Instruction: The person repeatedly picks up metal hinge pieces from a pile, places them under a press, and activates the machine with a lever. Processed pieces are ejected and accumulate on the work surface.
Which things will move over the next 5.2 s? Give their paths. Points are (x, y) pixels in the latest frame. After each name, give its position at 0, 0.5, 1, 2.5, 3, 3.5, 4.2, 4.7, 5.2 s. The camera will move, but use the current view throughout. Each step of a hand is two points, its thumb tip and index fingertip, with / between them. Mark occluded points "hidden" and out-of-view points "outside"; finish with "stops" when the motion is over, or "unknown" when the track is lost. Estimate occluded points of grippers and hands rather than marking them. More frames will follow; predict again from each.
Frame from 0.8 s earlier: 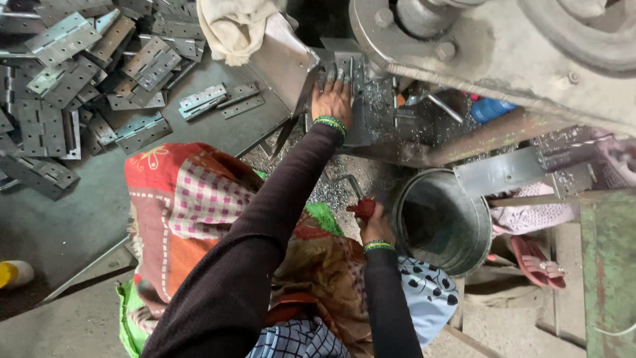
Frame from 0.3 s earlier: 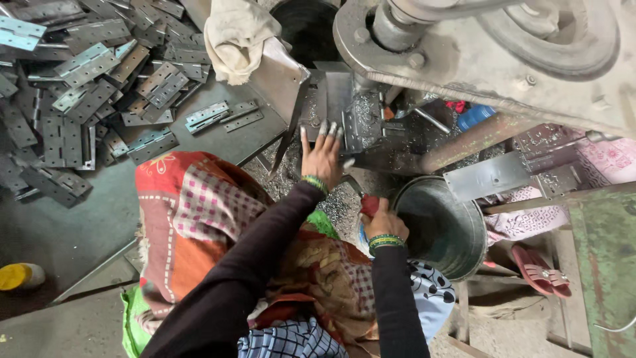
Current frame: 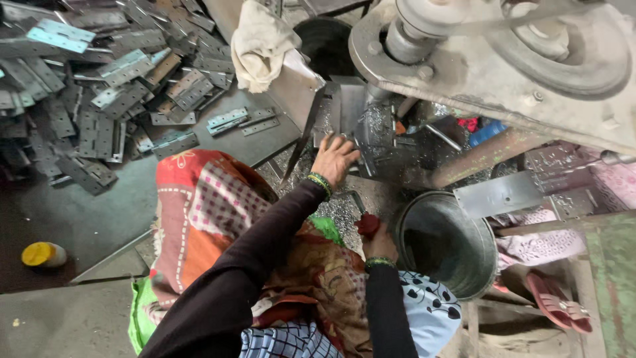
lever with red cloth-wrapped handle: (368, 224) (367, 226) (383, 218) (372, 230) (374, 230) (384, 218) (375, 227) stops
steel hinge: (340, 142) (352, 140) (349, 137) (352, 128) (352, 120) (353, 113) (352, 83) hidden hidden
left hand: (349, 163)/(356, 154) (366, 164)/(363, 137) (357, 160)/(351, 138) (355, 151)/(354, 134) (354, 145)/(354, 123) (351, 143)/(355, 119) (359, 142)/(355, 114) (259, 124)/(265, 114) (241, 119)/(234, 113)
right hand: (361, 236)/(380, 224) (363, 237)/(381, 217) (377, 234)/(396, 220) (365, 242)/(381, 222) (367, 241)/(390, 221) (378, 232)/(398, 216) (369, 239)/(389, 218) (364, 242)/(380, 221) (367, 242)/(384, 222)

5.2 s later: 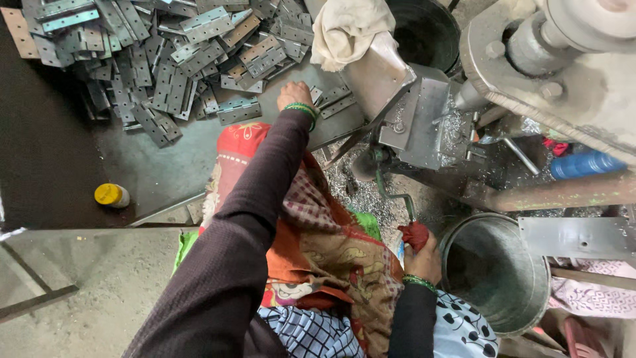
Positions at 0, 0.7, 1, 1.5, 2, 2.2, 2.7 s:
lever with red cloth-wrapped handle: (414, 234) (415, 235) (417, 236) (413, 232) (413, 230) (413, 232) (436, 224)
shiny bluish steel hinge: (306, 97) (312, 98) (305, 90) (331, 104) (423, 152) (423, 151) (418, 140)
left hand: (307, 92)/(301, 85) (321, 95)/(314, 90) (304, 86)/(301, 79) (336, 112)/(330, 105) (409, 153)/(398, 124) (424, 162)/(409, 132) (425, 153)/(421, 129)
right hand: (407, 245)/(431, 229) (408, 248)/(431, 231) (409, 248)/(433, 232) (404, 245)/(428, 230) (405, 243)/(429, 228) (405, 246)/(428, 233) (429, 237)/(455, 237)

